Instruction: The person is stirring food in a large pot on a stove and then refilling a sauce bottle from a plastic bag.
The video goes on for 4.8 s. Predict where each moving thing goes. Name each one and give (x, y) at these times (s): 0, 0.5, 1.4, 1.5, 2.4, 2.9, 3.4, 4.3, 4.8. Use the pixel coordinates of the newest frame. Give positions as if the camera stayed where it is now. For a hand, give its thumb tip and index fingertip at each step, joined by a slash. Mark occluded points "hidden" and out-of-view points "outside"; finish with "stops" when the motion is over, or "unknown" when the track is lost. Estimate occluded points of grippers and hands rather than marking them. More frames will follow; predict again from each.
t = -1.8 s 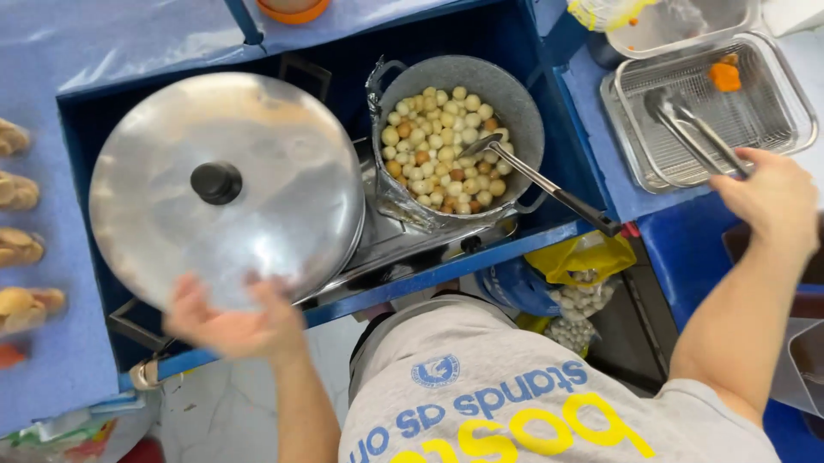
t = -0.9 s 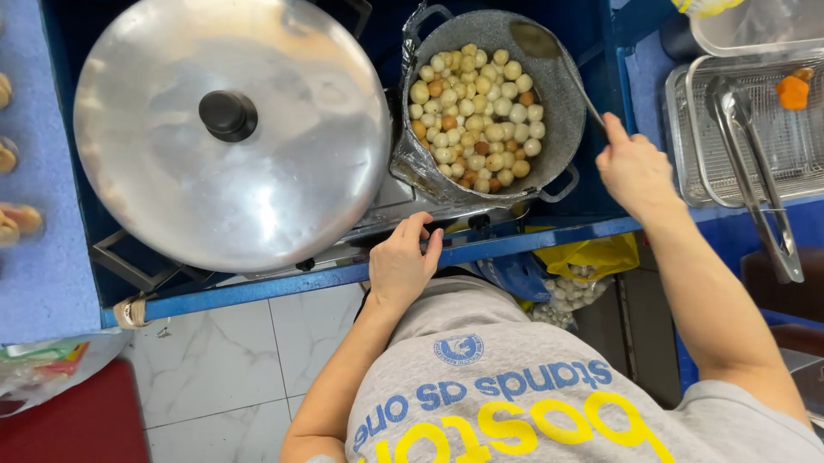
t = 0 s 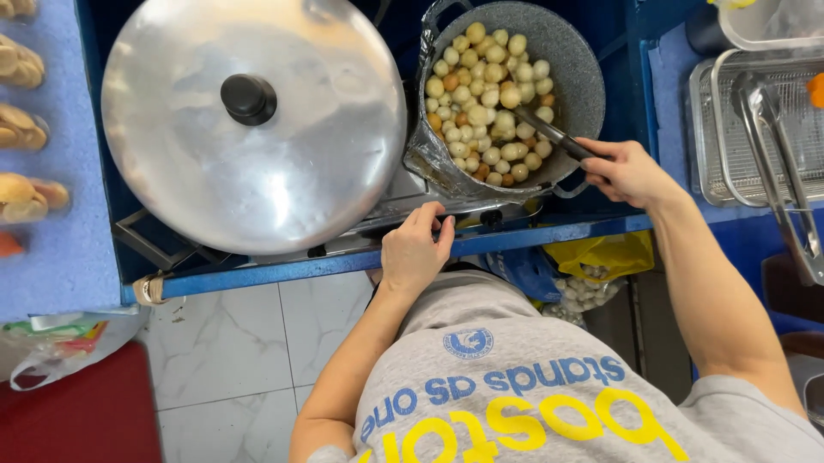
metal ladle with black handle: (551, 132) (595, 94) (537, 135) (546, 137) (504, 97) (629, 127) (569, 165) (538, 98) (569, 93)
right hand: (584, 167)/(575, 139) (630, 161)/(625, 122) (569, 162)/(562, 142) (583, 168)/(573, 146) (566, 130)/(536, 100) (727, 169)/(680, 132) (627, 211)/(612, 176) (610, 140)/(576, 114) (657, 118)/(608, 96)

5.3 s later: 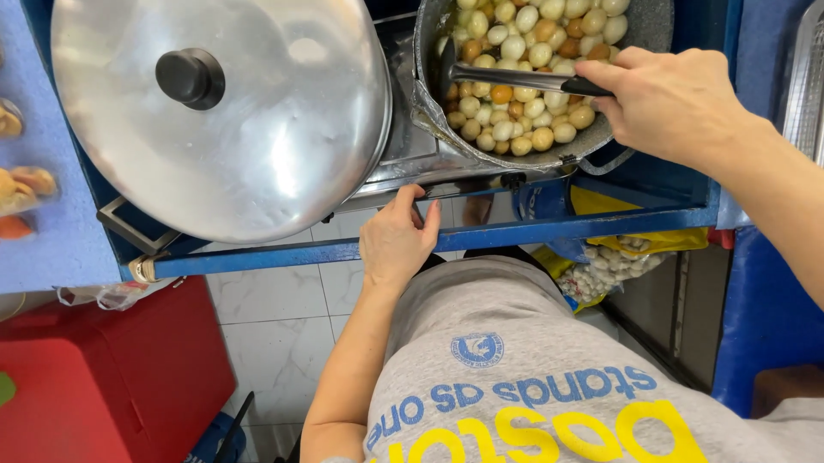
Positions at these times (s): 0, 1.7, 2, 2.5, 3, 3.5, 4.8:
metal tongs: hidden hidden outside (627, 52) (601, 95) (527, 52) (404, 129)
metal ladle with black handle: (528, 80) (662, 177) stops
left hand: (434, 205)/(422, 199) (435, 214)/(424, 205) (437, 213)/(425, 208) (437, 211)/(425, 204) (430, 216)/(425, 208) (406, 232)/(402, 220) (417, 275)/(427, 190)

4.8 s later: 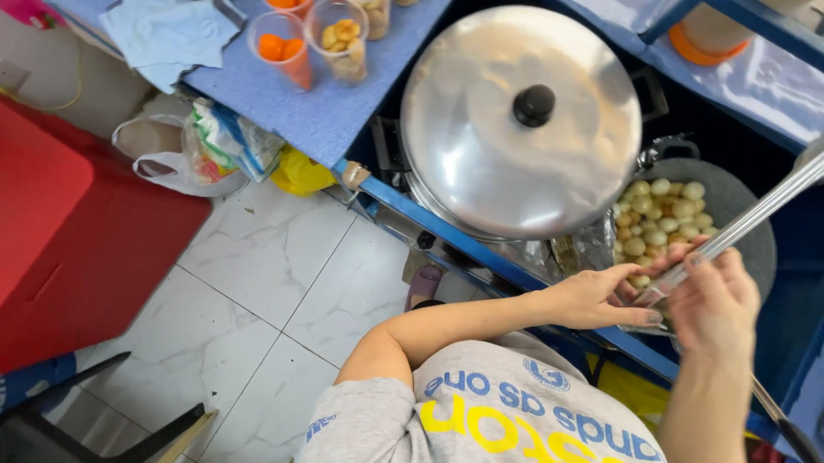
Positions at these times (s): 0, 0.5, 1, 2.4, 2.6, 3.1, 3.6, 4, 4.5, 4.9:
metal tongs: (740, 229) (734, 263) (710, 249) (696, 240) (695, 240) (698, 239) stops
metal ladle with black handle: (765, 399) (757, 371) (782, 370) (734, 308) (752, 315) (778, 311) (694, 290) (717, 301) (754, 341) (803, 299)
left hand: (648, 322)/(649, 276) (617, 293)/(618, 282) (619, 282)/(615, 273) stops
right hand: (690, 258)/(697, 245) (761, 414)/(782, 395) outside (757, 338)/(737, 316) (789, 370)/(766, 339) (784, 344)/(769, 343) (708, 301)/(690, 295) (735, 331)/(720, 312) (783, 394)/(767, 364) (801, 352)/(813, 327)

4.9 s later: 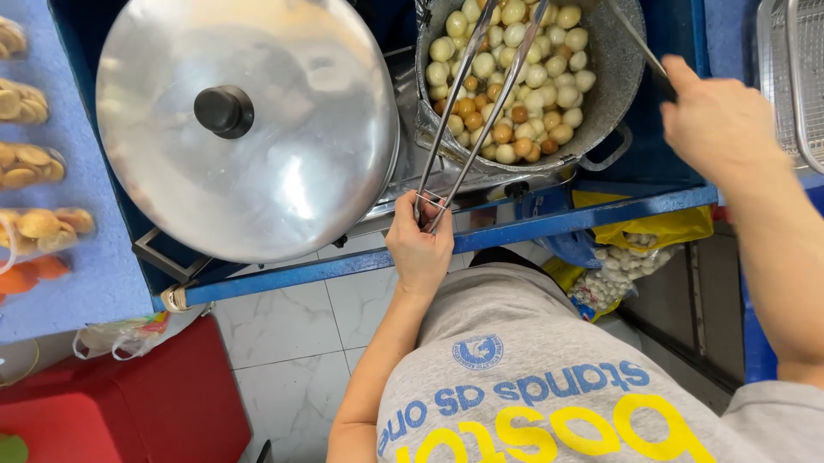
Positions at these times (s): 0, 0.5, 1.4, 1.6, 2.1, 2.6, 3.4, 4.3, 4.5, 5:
metal ladle with black handle: (641, 46) (592, 72) (618, 102) (655, 62) (639, 84) (549, 125) (617, 135) (529, 19) (497, 49) (596, 84)
right hand: (669, 108)/(671, 67) (613, 110)/(615, 86) (672, 163)/(657, 123) (700, 135)/(703, 91) (696, 92)/(689, 83) (583, 144)/(573, 126) (658, 148)/(637, 146) (597, 64)/(570, 19) (554, 86)/(545, 54) (714, 102)/(647, 67)

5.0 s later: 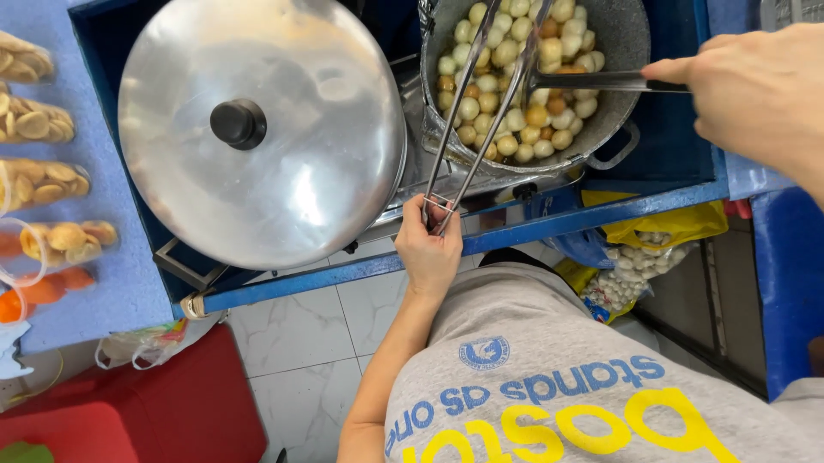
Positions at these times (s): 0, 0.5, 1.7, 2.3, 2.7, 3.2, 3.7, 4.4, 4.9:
metal tongs: (487, 103) (469, 104) (478, 100) (483, 102) (482, 106) (700, 74) (607, 102) (625, 113) (440, 55)
metal ladle with black handle: (599, 81) (499, 63) (692, 134) (613, 116) (622, 135) (637, 145) stops
left hand: (451, 208)/(435, 202) (448, 205)/(429, 197) (447, 207)/(433, 201) (450, 208)/(437, 203) (482, 207)/(470, 209) (488, 212)/(479, 194) (482, 198)/(475, 190) (484, 207)/(481, 200) (494, 232)/(489, 213)
right hand: (719, 94)/(649, 62) (579, 86)/(544, 58) outside/(753, 181) (671, 161)/(653, 124) (630, 166)/(639, 132) (695, 110)/(678, 85) (622, 129)/(630, 81) (648, 129)/(668, 89) (475, 94)/(455, 72)

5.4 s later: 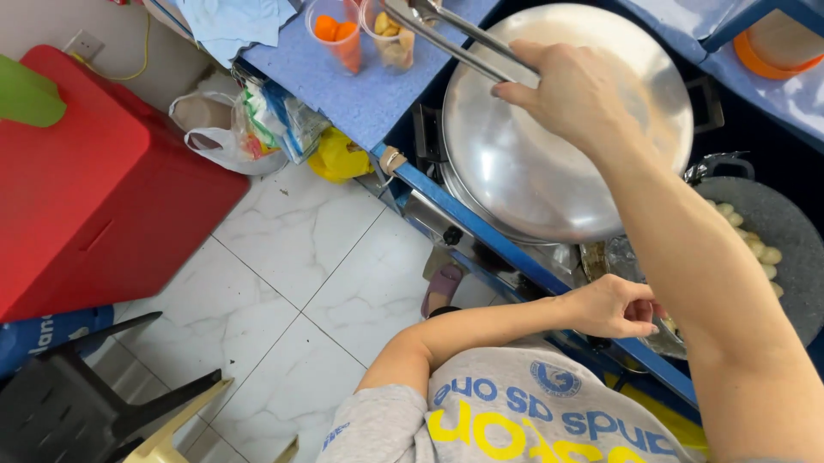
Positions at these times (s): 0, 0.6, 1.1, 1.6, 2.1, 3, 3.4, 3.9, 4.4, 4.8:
metal tongs: (470, 42) (786, 175) (801, 310) (797, 353) (799, 292) (783, 375) (667, 132) (444, 40) (556, 59) outside
left hand: (652, 330)/(660, 318) (650, 329)/(658, 324) (659, 329)/(666, 321) (667, 325)/(673, 321) (667, 321)/(671, 318) (672, 339)/(672, 334) (657, 371)/(660, 363) (577, 348)/(588, 340) (575, 352)/(587, 345) (638, 346)/(659, 338)
right hand: (501, 89)/(518, 48) (796, 256)/(821, 220) (797, 339)/outside (810, 381)/outside (808, 321)/outside (787, 387)/(812, 382) (680, 209)/(688, 183) (466, 94)/(492, 77) (573, 150)/(606, 114) outside

